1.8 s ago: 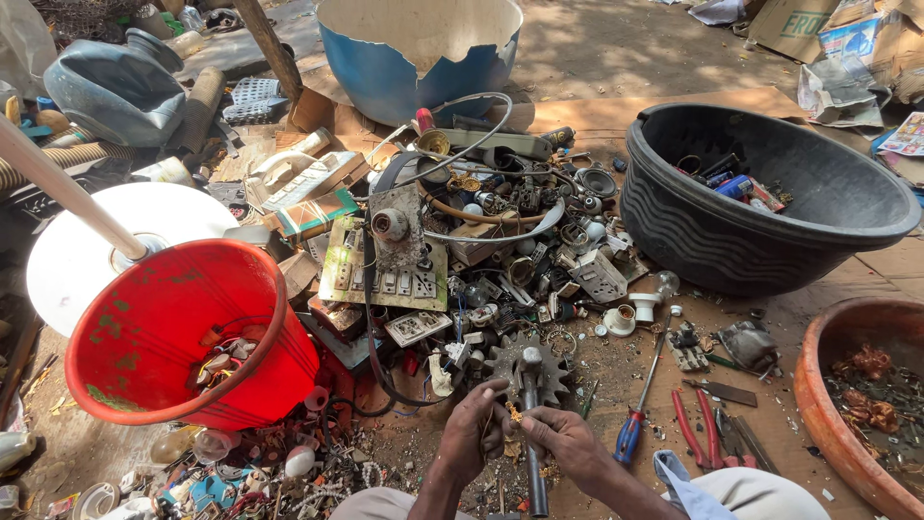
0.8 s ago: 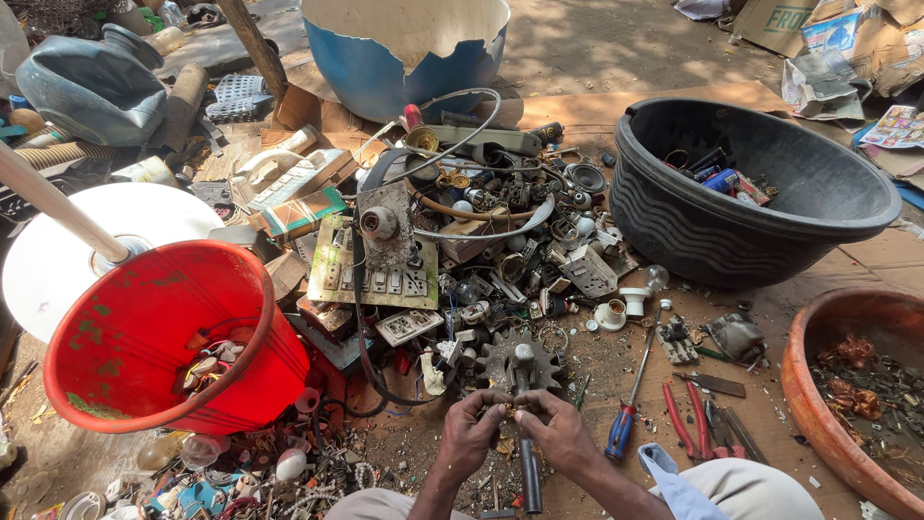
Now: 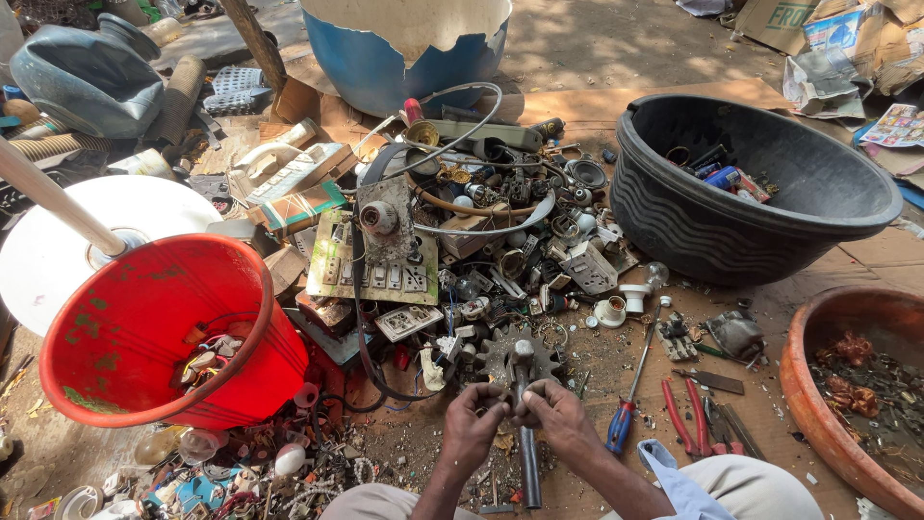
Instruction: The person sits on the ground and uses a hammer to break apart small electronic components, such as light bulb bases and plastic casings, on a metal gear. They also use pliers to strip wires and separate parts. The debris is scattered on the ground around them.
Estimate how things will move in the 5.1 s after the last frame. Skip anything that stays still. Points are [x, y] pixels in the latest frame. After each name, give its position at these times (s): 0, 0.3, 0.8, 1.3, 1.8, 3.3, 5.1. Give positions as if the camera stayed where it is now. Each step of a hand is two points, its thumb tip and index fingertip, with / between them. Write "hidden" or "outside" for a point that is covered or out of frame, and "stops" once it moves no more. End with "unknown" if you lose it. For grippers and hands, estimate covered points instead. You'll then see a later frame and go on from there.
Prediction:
gold filigree ornament: hidden [544, 439] [541, 442] [536, 408] [495, 392] [523, 411] [783, 141]
left hand: [505, 405]/[501, 395] [465, 384]/[467, 390] [462, 385]/[463, 399] [492, 389]/[500, 388] [468, 384]/[483, 381] [507, 426]/[513, 403] unknown
right hand: [531, 393]/[524, 399] [558, 382]/[568, 392] [549, 434]/[547, 432] [544, 405]/[551, 395] [524, 393]/[515, 385] [545, 368]/[511, 377] [765, 203]/[721, 204]

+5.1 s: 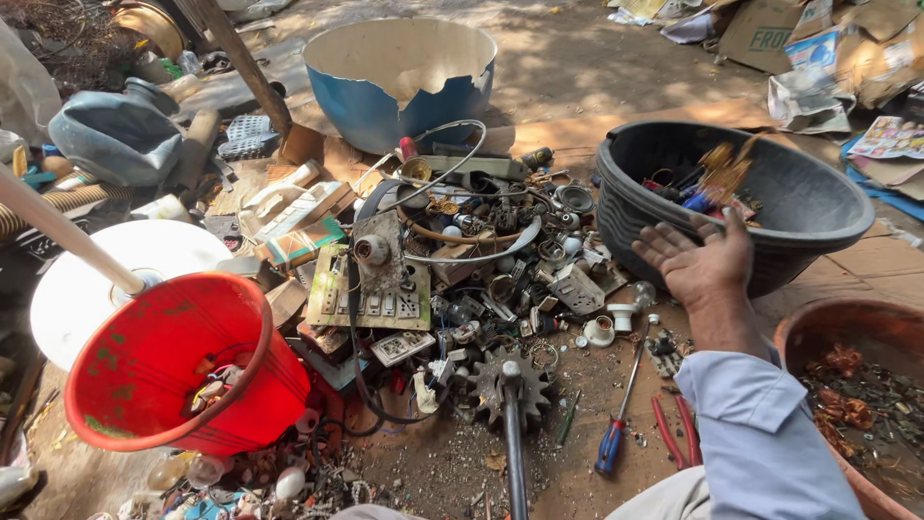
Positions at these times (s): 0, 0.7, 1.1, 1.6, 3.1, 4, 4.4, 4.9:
gold filigree ornament: [723, 172] [722, 212] stops
white switch parts with blue wire: [432, 383] [401, 394] [382, 400] [439, 431] [474, 405] [455, 385] stops
round pendant with silver chain: hidden hidden hidden [403, 444] [474, 475] [473, 442] [475, 445] [492, 435]
right hand: [698, 230]/[662, 233] [519, 459]/[522, 429] [507, 455]/[511, 425] [504, 456]/[510, 429] [486, 441]/[500, 450] [478, 466]/[467, 429] [492, 437]/[469, 394] [499, 417]/[487, 394]

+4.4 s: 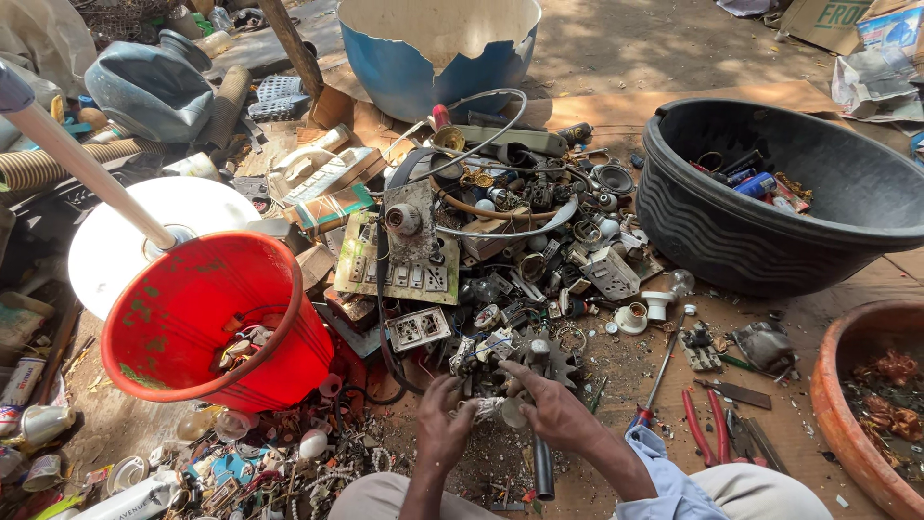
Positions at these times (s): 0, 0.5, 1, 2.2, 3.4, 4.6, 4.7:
metal-handled hammer: [541, 419] [541, 419] [542, 410] [551, 396] [545, 403] [555, 397] [547, 399]
round pendant with silver chain: [501, 410] [519, 402] [510, 376] stops
left hand: [472, 403]/[459, 382] [508, 404]/[516, 410] [495, 385]/[493, 380] [511, 387]/[502, 381] [514, 388]/[508, 384] [508, 386]/[505, 380] [506, 388]/[505, 379]
right hand: [521, 405]/[500, 360] [529, 386]/[518, 361] [525, 401]/[532, 408] [538, 403]/[546, 405] [537, 401]/[546, 408] [545, 401]/[548, 398] [543, 398]/[547, 409]

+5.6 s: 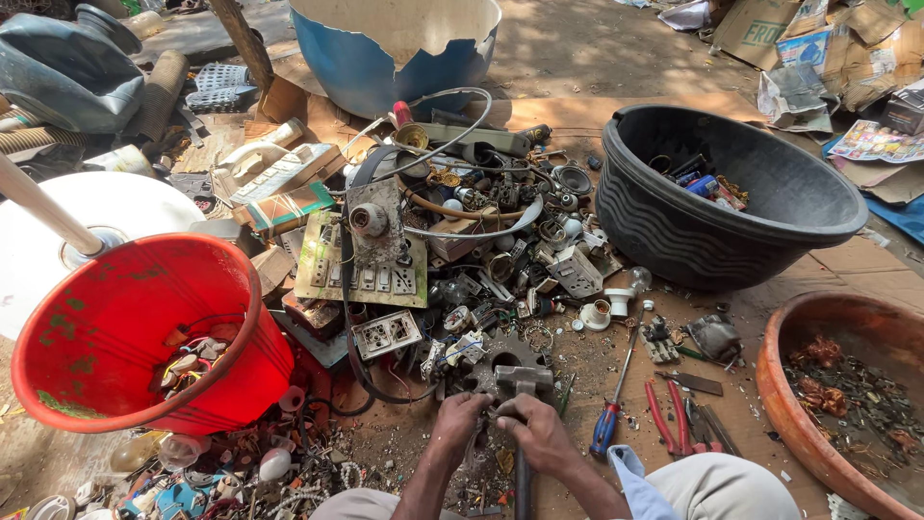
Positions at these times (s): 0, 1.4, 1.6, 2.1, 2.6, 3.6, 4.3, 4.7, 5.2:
red-handled pliers: [668, 415] [668, 415] [668, 415] [668, 415] [669, 402] [673, 403] [520, 457] stops
round pendant with silver chain: [488, 412] [495, 410] [495, 416] [489, 399] [484, 387] [478, 393] [479, 403] stops
left hand: [487, 395]/[491, 406] [487, 383]/[488, 394] [489, 384]/[492, 397] [488, 394]/[484, 381] [480, 385]/[476, 374] [469, 385]/[472, 372] [475, 386]/[481, 382] [479, 391]/[486, 389] [478, 392]/[486, 390]
right hand: [500, 419]/[499, 413] [502, 410]/[498, 407] [506, 405]/[502, 405] [586, 365]/[584, 356] [661, 413]/[653, 407] [646, 441]/[640, 423] [524, 498]/[504, 485] [514, 502]/[511, 494] [505, 504]/[509, 498]

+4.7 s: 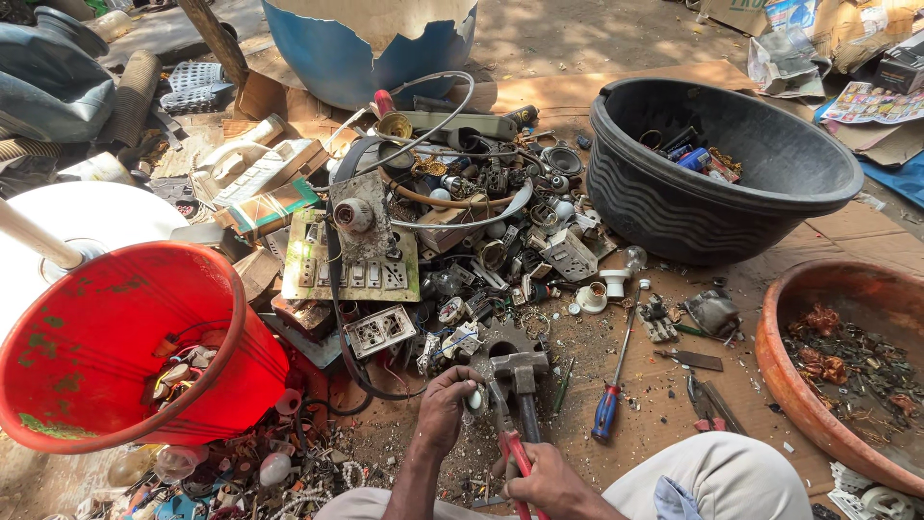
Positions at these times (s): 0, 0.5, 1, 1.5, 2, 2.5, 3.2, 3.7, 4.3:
red-handled pliers: [511, 443] [504, 446] [509, 451] [513, 446] [516, 438] [520, 439] [515, 451] [515, 453] [489, 456]
round pendant with silver chain: [474, 397] [472, 399] [462, 410] [459, 433] [476, 395] [486, 389] [469, 407] [468, 419] [457, 406]
left hand: [472, 382]/[478, 379] [471, 382]/[478, 381] [456, 361]/[475, 366] [477, 381]/[487, 397] [478, 388]/[485, 382] [482, 383]/[496, 378] [456, 375]/[482, 388] [469, 385]/[489, 403] [453, 374]/[458, 384]
right hand: [510, 491]/[508, 483] [501, 494]/[506, 487] [500, 473]/[515, 471] [521, 465]/[532, 454] [510, 464]/[538, 479] [510, 465]/[524, 480] [507, 478]/[524, 475] [518, 472]/[529, 461] [495, 489]/[512, 497]

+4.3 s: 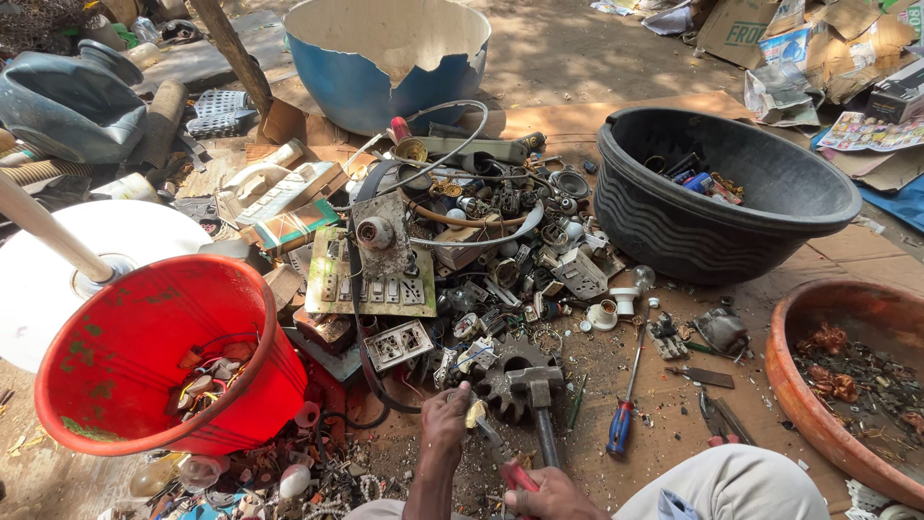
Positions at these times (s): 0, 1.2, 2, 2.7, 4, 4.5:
red-handled pliers: [507, 461] [538, 454] [547, 447] [535, 449] [540, 434] [558, 426]
round pendant with silver chain: [471, 416] [479, 419] [502, 449] stops
small pale brass cap: [476, 415] [510, 398] [505, 402] [498, 400] [486, 401] [487, 406]
left hand: [467, 385]/[472, 395] [451, 376]/[485, 388] [494, 398]/[498, 396] [489, 401]/[484, 400] stops
right hand: [511, 498]/[526, 506] [528, 481]/[550, 493] [549, 475]/[560, 468] [531, 477]/[549, 477] [544, 452]/[555, 436] [547, 445]/[561, 459]

